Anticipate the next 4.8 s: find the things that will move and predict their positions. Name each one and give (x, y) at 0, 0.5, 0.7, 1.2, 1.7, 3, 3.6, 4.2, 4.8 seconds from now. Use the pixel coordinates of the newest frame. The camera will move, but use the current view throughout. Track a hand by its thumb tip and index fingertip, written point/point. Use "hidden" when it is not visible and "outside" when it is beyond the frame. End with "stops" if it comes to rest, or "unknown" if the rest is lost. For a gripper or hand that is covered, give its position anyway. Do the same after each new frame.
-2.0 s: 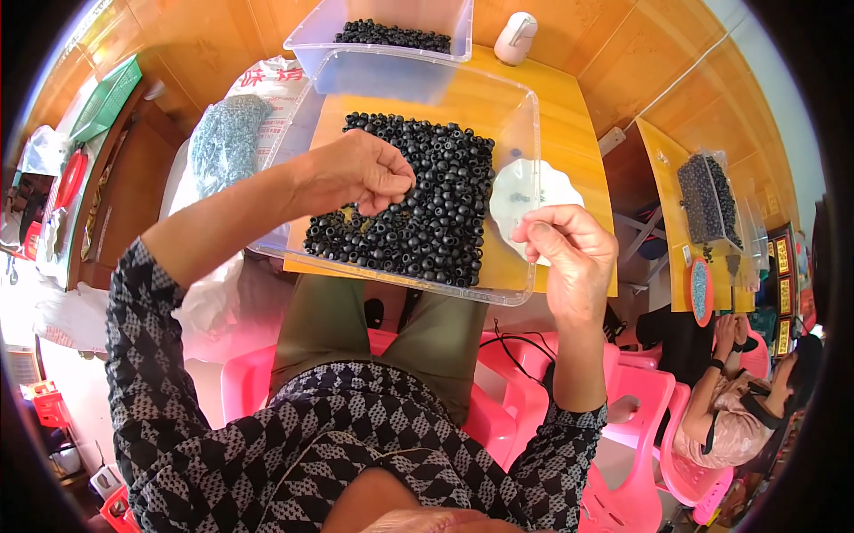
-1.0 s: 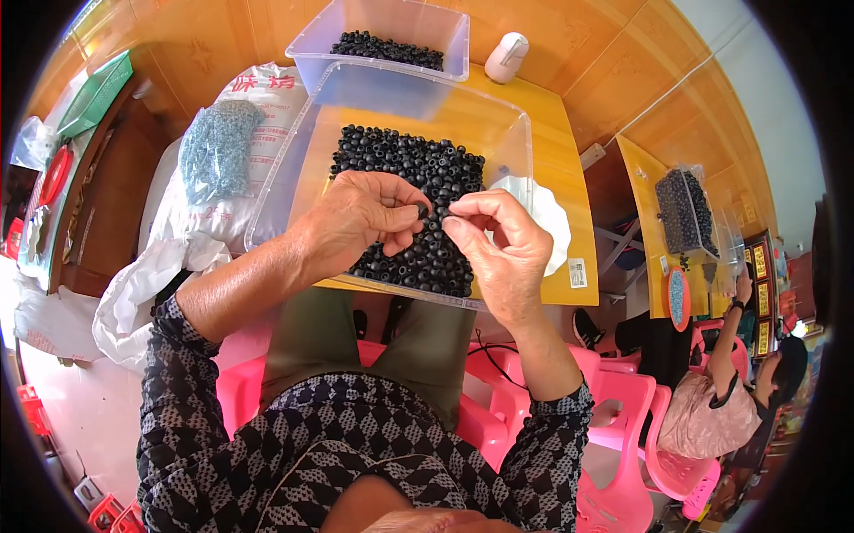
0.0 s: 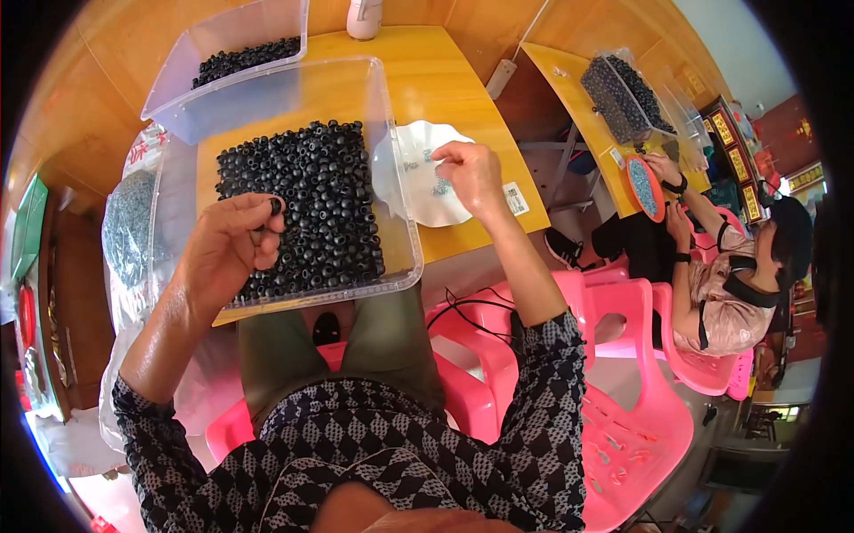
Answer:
right hand: (440, 166)/(434, 159) (430, 164)/(417, 166) (436, 161)/(425, 163) (426, 155)/(424, 149) (449, 147)/(442, 145) (463, 168)/(451, 154) (444, 165)/(442, 159) (446, 165)/(440, 160) (425, 153)/(421, 150)

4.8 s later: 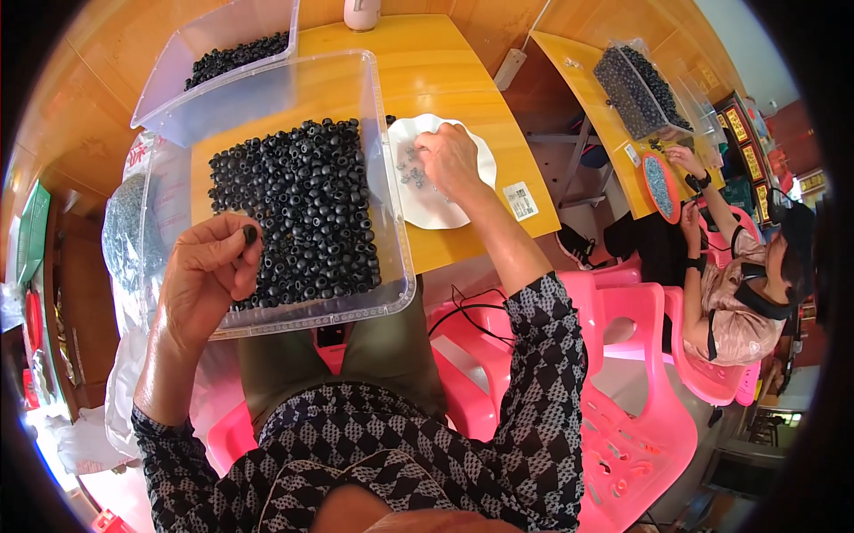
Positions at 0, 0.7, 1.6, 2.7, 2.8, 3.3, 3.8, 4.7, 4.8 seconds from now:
right hand: (427, 150)/(423, 148) (455, 147)/(446, 148) (461, 189)/(450, 187) (435, 178)/(429, 173) (427, 173)/(421, 167) (447, 163)/(440, 159) (439, 164)/(432, 163) (430, 154)/(427, 151) (438, 161)/(433, 156)

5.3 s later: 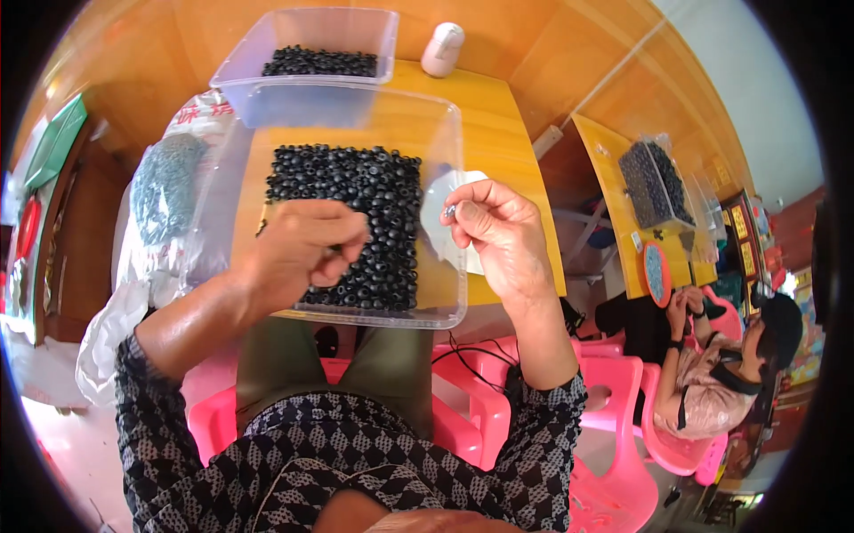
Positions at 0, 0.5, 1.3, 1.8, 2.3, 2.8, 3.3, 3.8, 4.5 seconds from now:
black plastic bead: (325, 217) (330, 206) (317, 201) hidden hidden hidden (331, 239) stops
small metal spring: (447, 213) (367, 203) (361, 203) (365, 228) (363, 248) (363, 245) (366, 254) stops
small metal spring: (451, 211) (369, 201) (365, 202) (370, 227) (368, 246) (367, 243) (370, 253) stops
left hand: (357, 223)/(358, 239) (363, 213)/(360, 208) (352, 212)/(355, 204) (347, 236)/(357, 234) (344, 256)/(356, 254) (346, 253)/(354, 251) (354, 258)/(355, 253) (356, 252)/(359, 239) (362, 254)/(361, 260)
right hand: (462, 206)/(452, 202) (376, 189)/(379, 195) (364, 210)/(369, 205) (377, 238)/(379, 224) (375, 256)/(375, 237) (371, 257)/(375, 235) (378, 263)/(375, 245) (382, 254)/(382, 237) (376, 259)/(379, 244)

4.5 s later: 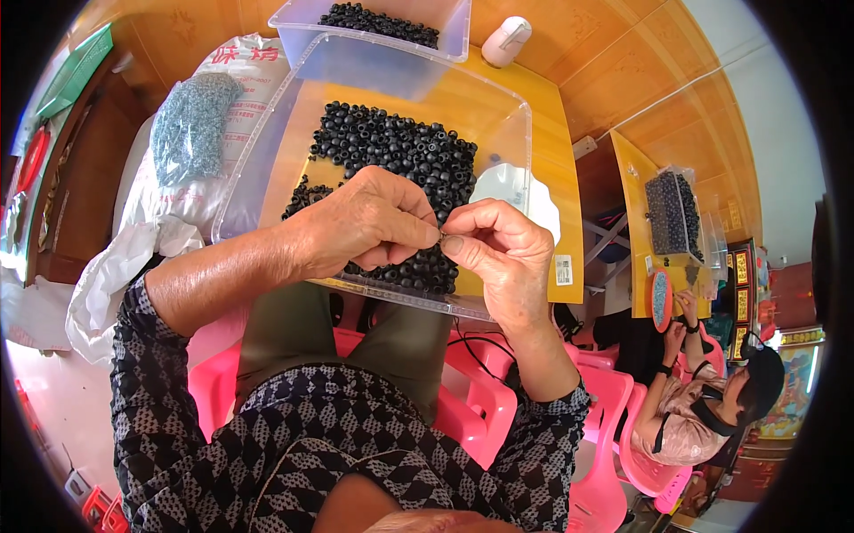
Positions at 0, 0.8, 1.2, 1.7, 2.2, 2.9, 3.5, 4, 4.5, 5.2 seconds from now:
black plastic bead: (403, 218) (402, 218) (403, 240) hidden hidden (397, 206) (394, 209) (399, 224) (398, 217) hidden
small metal spring: (440, 236) (437, 240) (441, 257) (437, 228) (439, 224) (428, 228) (429, 224) (433, 231) (435, 240) (432, 246)
small metal spring: (443, 236) (441, 239) (444, 259) (442, 229) (443, 224) (432, 228) (433, 224) (437, 228) (439, 243) (454, 251)
left hand: (433, 234)/(428, 240) (427, 249)/(425, 244) (423, 262)/(426, 252) (419, 227)/(417, 228) (432, 235)/(426, 235) (419, 235)/(419, 229) (411, 233)/(411, 222) (420, 244)/(423, 232) (426, 239)/(430, 239) (436, 235)/(419, 249)
right hand: (446, 242)/(453, 228) (457, 238)/(448, 227) (464, 243)/(447, 234) (438, 239)/(446, 219) (448, 227)/(442, 231) (443, 226)/(436, 240) (454, 225)/(441, 245) (452, 234)/(442, 245) (441, 254)/(449, 246) (464, 255)/(473, 247)

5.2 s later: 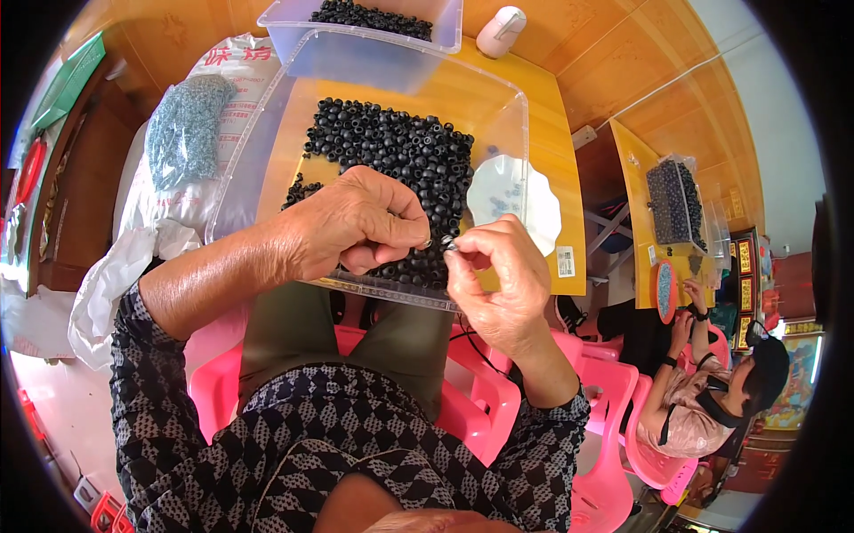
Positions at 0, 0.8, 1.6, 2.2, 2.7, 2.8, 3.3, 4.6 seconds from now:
black plastic bead: hidden hidden hidden hidden (390, 208) (394, 208) (417, 207) (425, 217)
small metal spring: (427, 243) (421, 227) (421, 224) (428, 217) (440, 215) (445, 215) (446, 217) (430, 218)
small metal spring: (450, 247) (531, 235) hidden hidden hidden hidden hidden hidden
left hand: (431, 230)/(414, 246) (423, 214)/(407, 236) (424, 205)/(406, 232) (429, 198)/(414, 227) (416, 172)/(417, 221) (414, 170)/(421, 215) (419, 184)/(421, 211) (420, 201)/(416, 215)
right hand: (461, 251)/(469, 242) (544, 242)/(532, 238) (538, 211)/(537, 217) (452, 237)/(454, 212) (446, 221)/(444, 209) (450, 220)/(448, 209) (451, 222)/(450, 207) (442, 226)/(444, 215)

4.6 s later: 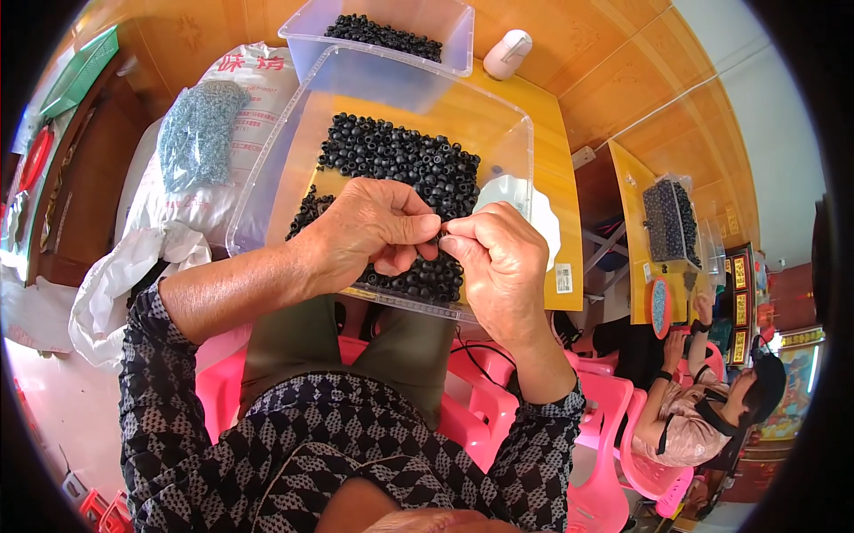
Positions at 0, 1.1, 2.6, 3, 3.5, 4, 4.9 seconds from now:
black plastic bead: (439, 232) (438, 228) (431, 226) (414, 196) (424, 194) (411, 189) (424, 190)
left hand: (436, 216)/(431, 230) (429, 224)/(442, 215) (425, 223)/(435, 225) (403, 185)/(416, 192) (405, 185)/(419, 188) (391, 181)/(411, 185) (408, 185)/(418, 182)
right hand: (455, 240)/(458, 230) (459, 243)/(466, 233) (455, 232)/(465, 225) (407, 236)/(406, 215) (409, 220)/(413, 225) stops

